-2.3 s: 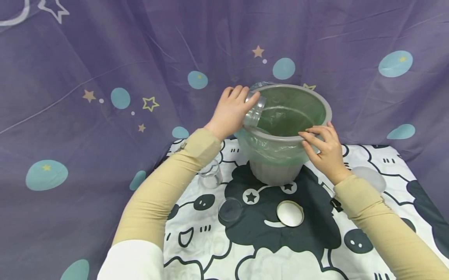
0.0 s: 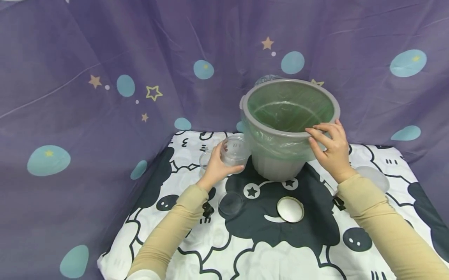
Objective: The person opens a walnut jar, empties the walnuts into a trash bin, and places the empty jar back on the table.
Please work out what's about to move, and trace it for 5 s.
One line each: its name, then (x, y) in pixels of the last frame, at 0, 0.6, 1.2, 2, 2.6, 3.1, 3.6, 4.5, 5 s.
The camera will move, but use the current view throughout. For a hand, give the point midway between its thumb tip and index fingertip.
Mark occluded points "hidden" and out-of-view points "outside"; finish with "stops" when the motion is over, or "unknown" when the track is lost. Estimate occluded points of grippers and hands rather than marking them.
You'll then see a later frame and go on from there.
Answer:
small clear plastic jar: (235, 152) (241, 166) (244, 169) (241, 174) stops
large clear plastic jar: hidden hidden hidden hidden (355, 192) (355, 192) (355, 192) (355, 192) (366, 189)
left hand: (230, 152) (236, 166) (238, 169) (235, 175) (230, 176) (226, 176) (229, 180) (243, 187) (256, 188)
right hand: (303, 134) (303, 133) (302, 133) (303, 134) (307, 135) (327, 154) (361, 178) (371, 195) (355, 192)

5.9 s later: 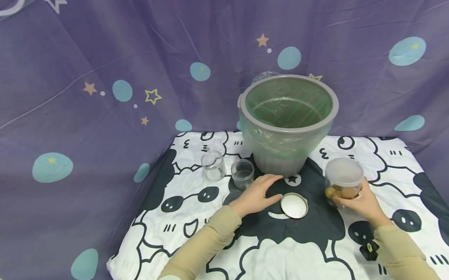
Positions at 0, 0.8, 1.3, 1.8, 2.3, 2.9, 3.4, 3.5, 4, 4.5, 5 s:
large clear plastic jar: (343, 184) (312, 195) (302, 199) (297, 201) (293, 194) stops
translucent white jar lid: (344, 172) (302, 186) (292, 190) (285, 191) (283, 181) (279, 189) (280, 188) (280, 189) stops
bunch of brown walnuts: (341, 192) (320, 202) (310, 204) (301, 204) (297, 196) (296, 201) (297, 201) stops
left hand: (277, 186) (295, 187) (295, 191) (290, 190) (285, 176) (281, 192) (280, 181) (281, 185) (278, 191) (276, 180) (277, 193)
right hand: (336, 185) (305, 196) (296, 196) (288, 198) (286, 192) (287, 196) stops

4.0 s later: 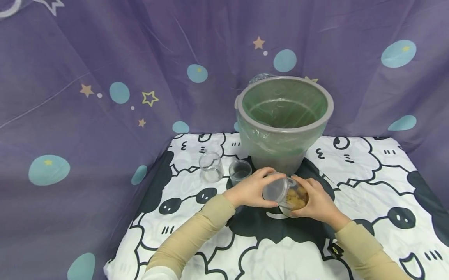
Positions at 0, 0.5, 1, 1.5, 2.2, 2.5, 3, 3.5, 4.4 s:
large clear plastic jar: (292, 195) (292, 196) (293, 196) (292, 195) (293, 192) (292, 191) (305, 187) (312, 186) (321, 183)
translucent white jar lid: (276, 188) (276, 186) (275, 189) (275, 187) (270, 184) (265, 185) (264, 195) (265, 199) (263, 203)
bunch of brown walnuts: (297, 199) (297, 199) (297, 199) (297, 199) (300, 197) (303, 198) (312, 195) (318, 194) (326, 191)
left hand: (276, 191) (274, 180) (275, 192) (276, 187) (267, 177) (262, 181) (262, 193) (261, 197) (258, 200)
right hand: (286, 195) (287, 196) (288, 195) (287, 195) (290, 194) (292, 193) (302, 191) (309, 190) (317, 187)

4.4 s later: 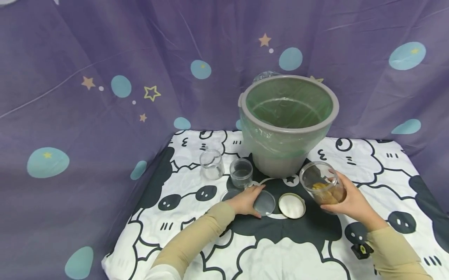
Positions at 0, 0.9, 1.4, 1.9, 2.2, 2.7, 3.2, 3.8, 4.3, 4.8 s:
large clear plastic jar: (323, 184) (330, 184) (338, 180) (359, 157) (371, 129) (360, 107) (342, 97) (328, 100) (326, 101) (323, 102)
bunch of brown walnuts: (328, 193) (334, 192) (341, 188) (361, 166) (374, 141) (372, 117) (355, 103) (323, 107) (322, 108) (302, 114)
left hand: (258, 200) (247, 149) (259, 129) (264, 130) stops
right hand: (319, 188) (327, 187) (334, 183) (355, 159) (366, 133) (362, 111) (349, 98) (332, 96) (329, 98) (327, 99)

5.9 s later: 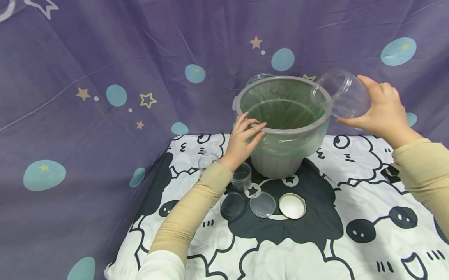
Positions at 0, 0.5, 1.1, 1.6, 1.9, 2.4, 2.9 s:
large clear plastic jar: (342, 95) (355, 114) (355, 146) (349, 162) (347, 165) (351, 169) (351, 169)
right hand: (345, 99) (350, 114) (350, 144) (347, 161) (343, 166) (346, 171) (354, 170)

